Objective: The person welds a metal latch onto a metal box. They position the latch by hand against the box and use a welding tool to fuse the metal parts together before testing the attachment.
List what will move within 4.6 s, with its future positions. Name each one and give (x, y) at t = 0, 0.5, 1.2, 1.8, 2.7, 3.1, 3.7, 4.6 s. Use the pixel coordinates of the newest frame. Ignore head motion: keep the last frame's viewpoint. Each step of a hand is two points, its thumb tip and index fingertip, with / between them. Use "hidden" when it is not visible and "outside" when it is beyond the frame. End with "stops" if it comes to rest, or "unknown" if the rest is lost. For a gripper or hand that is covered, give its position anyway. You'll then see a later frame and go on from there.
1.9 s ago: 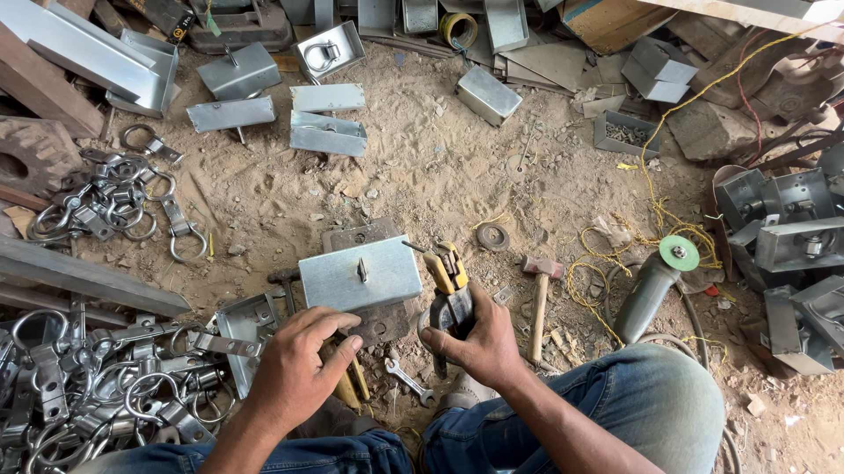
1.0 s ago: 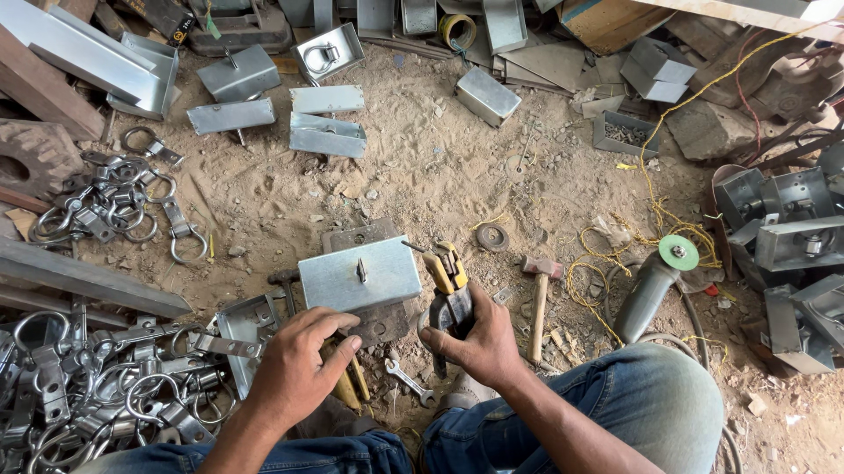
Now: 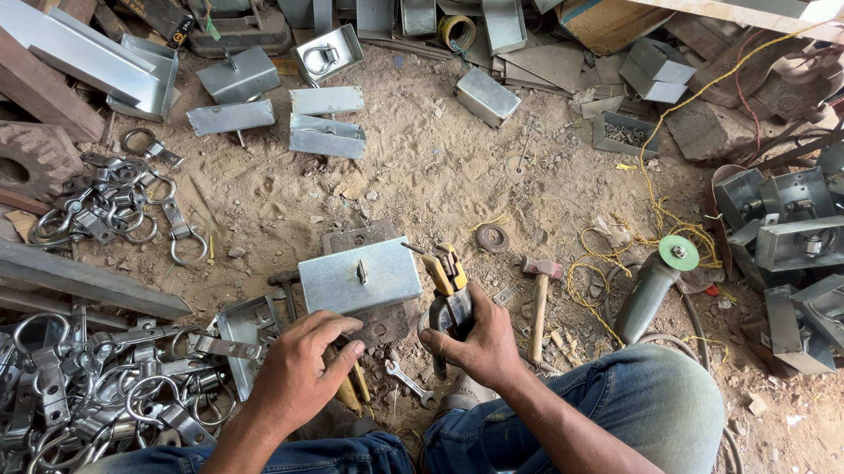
yellow and black welding electrode holder: (450, 291) (450, 292) (575, 247) (570, 256) stops
right hand: (426, 336)/(446, 309) (428, 336)/(443, 308) (550, 248)/(559, 245) (563, 239)/(551, 251) stops

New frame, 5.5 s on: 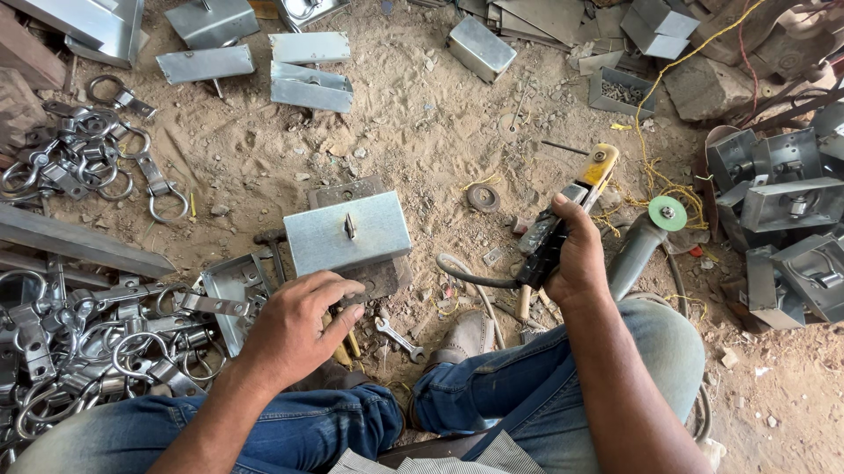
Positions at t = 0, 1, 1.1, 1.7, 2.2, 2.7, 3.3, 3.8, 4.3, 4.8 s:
yellow and black welding electrode holder: (566, 213) (564, 215) (564, 215) (489, 248) (434, 264) (427, 273) stops
left hand: (358, 311)/(357, 292) (359, 313)/(357, 293) (360, 313)/(358, 293) (368, 316)/(365, 287) (436, 345)/(431, 333) (425, 345)/(415, 343) (425, 344)/(413, 342) (427, 345)/(414, 345) (424, 347)/(420, 335) (429, 348)/(414, 343)
right hand: (559, 198)/(549, 205) (559, 200)/(550, 207) (559, 201)/(550, 207) (471, 247)/(476, 249) (407, 311)/(433, 280) (398, 313)/(422, 279) stops

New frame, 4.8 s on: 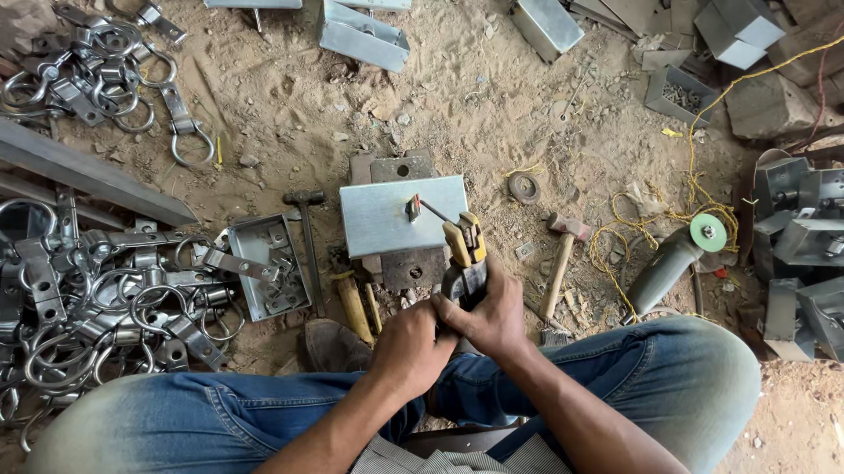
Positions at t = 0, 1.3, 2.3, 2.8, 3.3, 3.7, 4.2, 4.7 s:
yellow and black welding electrode holder: (466, 262) (467, 262) (467, 257) (425, 260) (455, 282) (481, 243) (467, 245) (466, 250)
right hand: (438, 298)/(463, 261) (435, 298)/(460, 264) (435, 298)/(460, 268) (449, 294)/(448, 275) (448, 331)/(463, 293) (447, 284)/(469, 257) (432, 287)/(459, 257) (432, 289)/(456, 263)

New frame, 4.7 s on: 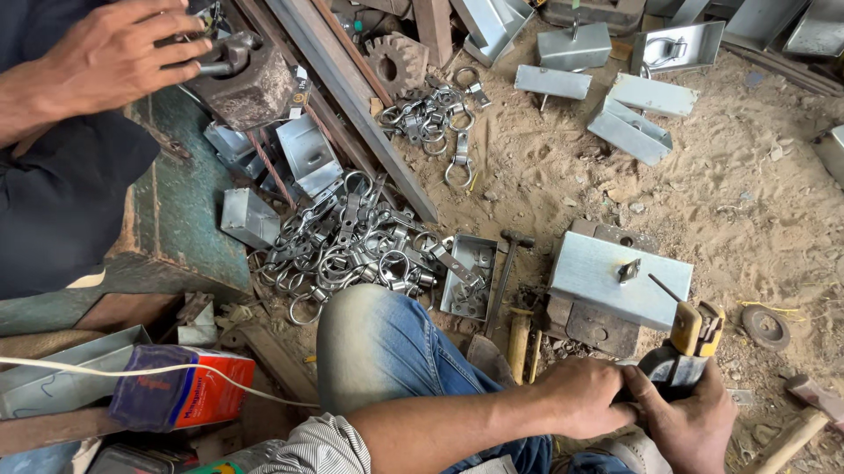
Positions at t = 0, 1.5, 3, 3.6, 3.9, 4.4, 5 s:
yellow and black welding electrode holder: (686, 355) (719, 398) (685, 418) (683, 420) (685, 419) (683, 421) (690, 422)
left hand: (627, 416)/(603, 397) (660, 452)/(647, 430) (575, 452)/(566, 408) (579, 460)/(575, 415) (574, 460)/(565, 417) stops
right hand: (630, 371)/(667, 364) (655, 413)/(674, 406) (639, 419)/(648, 417) stops

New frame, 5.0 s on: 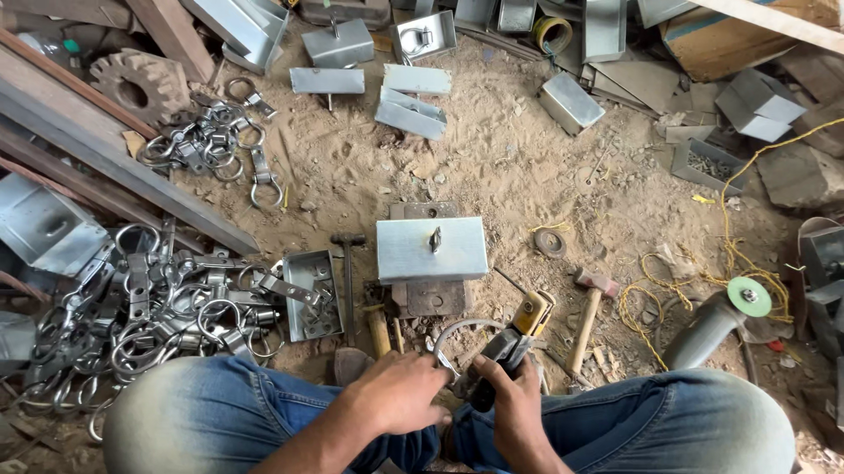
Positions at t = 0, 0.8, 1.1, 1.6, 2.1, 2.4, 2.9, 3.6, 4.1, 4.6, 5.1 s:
yellow and black welding electrode holder: (513, 344) (507, 342) (514, 344) (520, 348) (530, 342) (526, 340) (526, 339) (529, 338) (529, 340) (523, 338) (524, 335)
steel latch strap with ring: (280, 286) (280, 286) (280, 286) (280, 286) (310, 291) (309, 288) (288, 274) (225, 245) hidden hidden hidden
left hand: (442, 421)/(427, 392) (439, 417)/(422, 383) (408, 367)/(403, 342) (310, 310)/(311, 284) (315, 295)/(310, 282) (311, 304)/(310, 273) (322, 313)/(317, 289) (207, 229)/(208, 244) (95, 250)/(109, 264) (203, 215)/(201, 213) (321, 258)/(317, 256)
right hand: (482, 360)/(490, 353) (480, 360)/(490, 350) (482, 362)/(492, 351) (485, 371)/(493, 360) (496, 361)/(505, 351) (492, 359)/(500, 346) (494, 356)/(504, 335) (499, 356)/(506, 346) (499, 355)/(507, 347) (497, 354)/(503, 346) (496, 352)/(505, 334)

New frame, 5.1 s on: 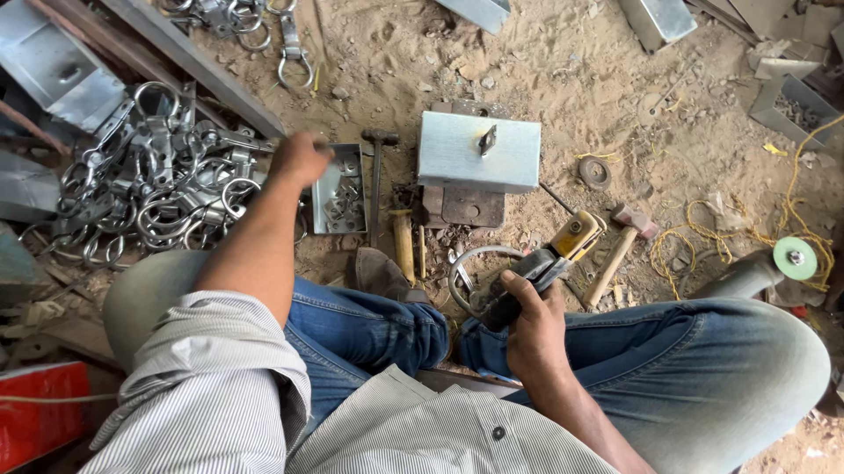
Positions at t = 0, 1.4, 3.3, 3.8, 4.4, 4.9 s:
yellow and black welding electrode holder: (543, 265) (524, 260) hidden (507, 254) (542, 270) (538, 263)
left hand: (330, 155)/(326, 152) (456, 259)/(497, 253) (482, 236)/(491, 233) (472, 217)/(475, 214) (444, 179)/(449, 170) (427, 190)/(420, 183)
right hand: (510, 278)/(522, 261) (478, 282)/(494, 259) unknown

